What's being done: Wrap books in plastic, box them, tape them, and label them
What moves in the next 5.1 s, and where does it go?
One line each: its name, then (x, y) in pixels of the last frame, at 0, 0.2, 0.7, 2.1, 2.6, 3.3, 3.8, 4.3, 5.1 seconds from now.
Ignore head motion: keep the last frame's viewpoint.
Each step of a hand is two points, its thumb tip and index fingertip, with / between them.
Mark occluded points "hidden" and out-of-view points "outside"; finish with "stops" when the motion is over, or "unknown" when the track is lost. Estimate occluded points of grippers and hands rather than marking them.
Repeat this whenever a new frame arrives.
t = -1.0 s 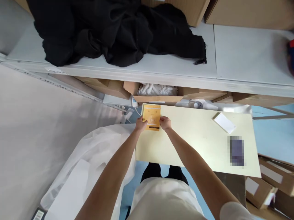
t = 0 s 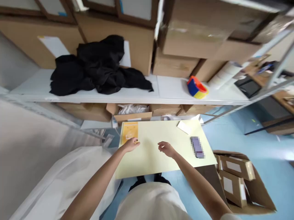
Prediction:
orange and blue tape dispenser: (197, 88) (197, 88) (194, 87) (180, 138) stops
translucent plastic wrapping sheet: outside outside outside outside outside outside outside (52, 204) (137, 147)
right hand: (161, 148)/(160, 145) (187, 130)/(186, 129) (209, 88)/(208, 89) (185, 143)/(186, 139) (186, 143)/(188, 139) (115, 175)/(108, 171) (56, 212)/(57, 211) (71, 184)/(66, 176) (162, 136)/(160, 136)

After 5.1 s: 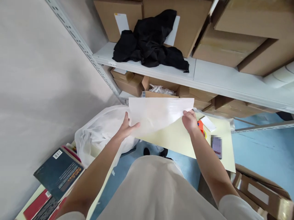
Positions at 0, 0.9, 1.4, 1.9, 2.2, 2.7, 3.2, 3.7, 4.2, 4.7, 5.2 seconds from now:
yellow book: (154, 109) (154, 109) (154, 109) (153, 105) (161, 112) (175, 134) (175, 134) (174, 127) (170, 130) (174, 132) (165, 126)
translucent plastic wrapping sheet: (158, 113) (165, 129) (164, 129) (164, 129) (164, 129) (164, 129) (164, 129) (173, 128) (170, 130) (173, 131) (165, 126)
left hand: (142, 122)/(134, 111) (152, 129)/(147, 123) (153, 122)/(149, 116) unknown
right hand: (183, 110)/(181, 111) (175, 145)/(173, 138) (163, 122)/(164, 119) (157, 108)/(158, 107) (166, 117)/(168, 116) (181, 144)/(182, 139) (180, 138)/(180, 137) (170, 137)/(171, 133) (171, 138)/(171, 135) (178, 135)/(179, 134) (157, 131)/(160, 130)

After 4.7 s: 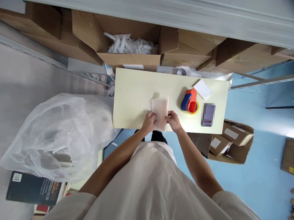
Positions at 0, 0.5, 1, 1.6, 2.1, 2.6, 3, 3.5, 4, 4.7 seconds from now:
yellow book: (159, 114) (146, 110) (146, 111) (130, 84) stops
translucent plastic wrapping sheet: (158, 112) (146, 109) (146, 111) (130, 83) stops
left hand: (156, 120)/(157, 116) (132, 112)/(141, 114) (140, 123)/(135, 117) (126, 99)/(122, 94) (128, 111)/(123, 105) (132, 126)/(130, 122) (121, 168)/(120, 158) outside outside outside
right hand: (165, 118)/(166, 115) (138, 118)/(141, 115) (153, 125)/(155, 118) (137, 101)/(137, 94) (148, 115)/(151, 106) unknown

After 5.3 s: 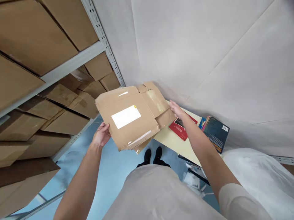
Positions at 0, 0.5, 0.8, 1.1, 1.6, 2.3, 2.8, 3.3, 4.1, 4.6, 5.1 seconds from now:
cardboard box with white label: (134, 116) (182, 142) (223, 189) outside outside outside outside outside outside outside outside
left hand: (112, 125)/(109, 124) (152, 130)/(150, 123) (196, 145)/(191, 141) (271, 218)/(256, 201) outside outside outside outside outside outside outside
right hand: (168, 103)/(167, 102) (221, 160)/(220, 157) outside outside unknown

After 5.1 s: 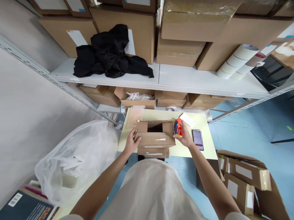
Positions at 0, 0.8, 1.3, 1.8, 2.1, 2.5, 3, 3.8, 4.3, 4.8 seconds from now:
orange and blue tape dispenser: (178, 128) (178, 128) (178, 128) (179, 127) (180, 126) (180, 126) (179, 122) (172, 128) stops
left hand: (140, 137)/(135, 128) (142, 137)/(138, 128) (153, 153)/(152, 130) (152, 147)/(151, 130) (152, 147)/(150, 131) unknown
right hand: (174, 134)/(181, 120) (170, 136)/(170, 129) (170, 136)/(170, 129) (179, 132)/(178, 132) unknown

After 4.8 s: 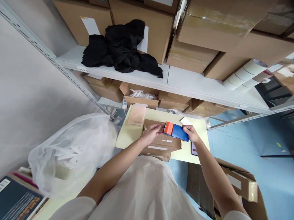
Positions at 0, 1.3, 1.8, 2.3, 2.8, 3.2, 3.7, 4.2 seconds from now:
orange and blue tape dispenser: (176, 131) (174, 130) (174, 132) (174, 133) (181, 135) (192, 138) (192, 140) (193, 142)
left hand: (161, 125)/(163, 127) (138, 129)/(136, 132) (142, 131)/(142, 130) (146, 149)/(152, 124) (145, 147)/(154, 124) (145, 148)/(154, 126) (174, 159)/(177, 133) (177, 154)/(182, 132)
right hand: (183, 128)/(187, 134) (175, 126)/(181, 131) (175, 128)/(180, 134) (175, 129)/(180, 135) (183, 132)/(191, 138) (194, 136)/(201, 142) (192, 138)/(198, 143) (193, 140)/(198, 145)

